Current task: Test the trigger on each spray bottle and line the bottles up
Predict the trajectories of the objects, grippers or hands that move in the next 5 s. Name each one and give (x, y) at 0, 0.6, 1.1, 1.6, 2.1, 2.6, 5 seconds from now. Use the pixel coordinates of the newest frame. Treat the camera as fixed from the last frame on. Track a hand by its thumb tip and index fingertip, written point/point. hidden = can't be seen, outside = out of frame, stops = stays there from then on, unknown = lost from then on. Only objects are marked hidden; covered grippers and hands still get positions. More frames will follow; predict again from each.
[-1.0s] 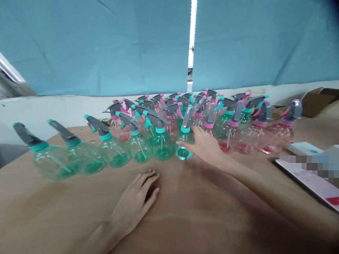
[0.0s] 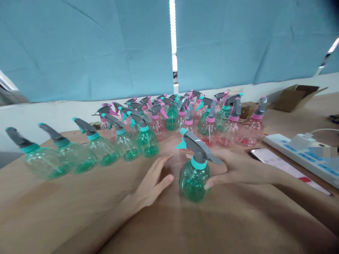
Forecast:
green spray bottle: (195, 174) (210, 176) (211, 167) (208, 161) (208, 157) (206, 153) (209, 153)
left hand: (173, 174)/(174, 158) (218, 211)/(213, 166) (208, 207)/(201, 162) (183, 184)/(184, 165) (182, 181)/(184, 166) stops
right hand: (208, 186)/(188, 158) (213, 183)/(194, 145) (195, 152)/(190, 147) (197, 143)/(206, 154) (200, 142)/(201, 145) (199, 141)/(194, 140) (201, 142)/(194, 145)

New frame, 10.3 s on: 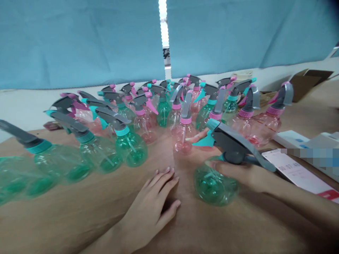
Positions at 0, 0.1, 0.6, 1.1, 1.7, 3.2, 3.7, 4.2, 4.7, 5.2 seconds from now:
green spray bottle: (219, 174) (219, 174) (219, 174) (218, 174) (219, 174) hidden (220, 177) (208, 171) (198, 167) (161, 149)
left hand: (178, 202)/(180, 181) (178, 202)/(179, 181) (178, 202)/(180, 181) (177, 202)/(179, 181) (177, 202)/(180, 181) (178, 201)/(180, 181) (178, 201)/(179, 180) (178, 202)/(178, 181) (172, 222)/(175, 196) (168, 235)/(173, 211)
right hand: (210, 160)/(211, 165) (209, 160)/(209, 164) (207, 160)/(207, 163) (206, 159)/(204, 167) (206, 160)/(205, 160) unknown

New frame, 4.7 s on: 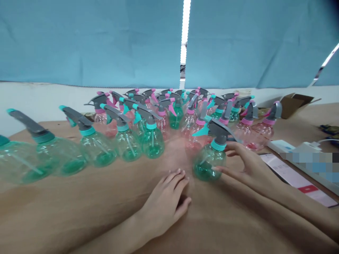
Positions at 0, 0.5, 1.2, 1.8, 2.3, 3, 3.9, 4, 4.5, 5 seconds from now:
green spray bottle: (211, 157) (179, 142) (175, 137) stops
pink spray bottle: (198, 132) (198, 132) (198, 132) (198, 132) (198, 133) (215, 160) (242, 175) (242, 174) (247, 169) (239, 162)
left hand: (189, 200)/(190, 181) (187, 209)/(189, 191) (184, 207)/(188, 189) (181, 202)/(188, 189) (178, 190)/(188, 184) (205, 181)/(197, 159) (250, 204)/(225, 163) (251, 204)/(225, 162) (226, 197)/(214, 166) (202, 186)/(200, 168)
right hand: (216, 169)/(218, 149) (181, 150)/(186, 134) (178, 142)/(182, 128) (204, 138)/(203, 135) (194, 128)/(201, 119) (224, 160)/(217, 152) (241, 163)/(226, 138) (242, 159)/(228, 140) (237, 146)/(228, 137) (231, 141)/(222, 146)

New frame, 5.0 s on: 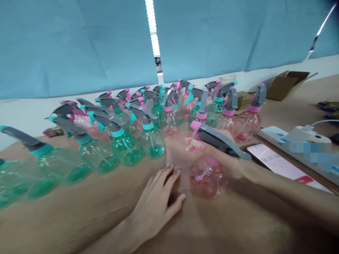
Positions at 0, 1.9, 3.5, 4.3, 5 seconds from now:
pink spray bottle: (209, 171) (200, 171) (180, 169) stops
left hand: (181, 195)/(180, 174) (175, 188)/(176, 169) stops
right hand: (195, 148)/(191, 152) (195, 152)/(186, 149) (181, 152)/(172, 148) (181, 153)/(175, 144) (179, 154)/(174, 145)

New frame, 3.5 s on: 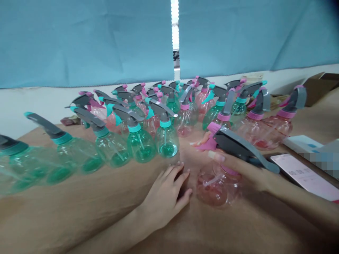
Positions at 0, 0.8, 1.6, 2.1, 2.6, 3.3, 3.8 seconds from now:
right hand: (208, 154)/(195, 148) (208, 155)/(197, 144) (207, 156)/(198, 145) (205, 161)/(194, 131) (204, 159)/(194, 141) (201, 163)/(196, 147) (207, 162)/(202, 170)

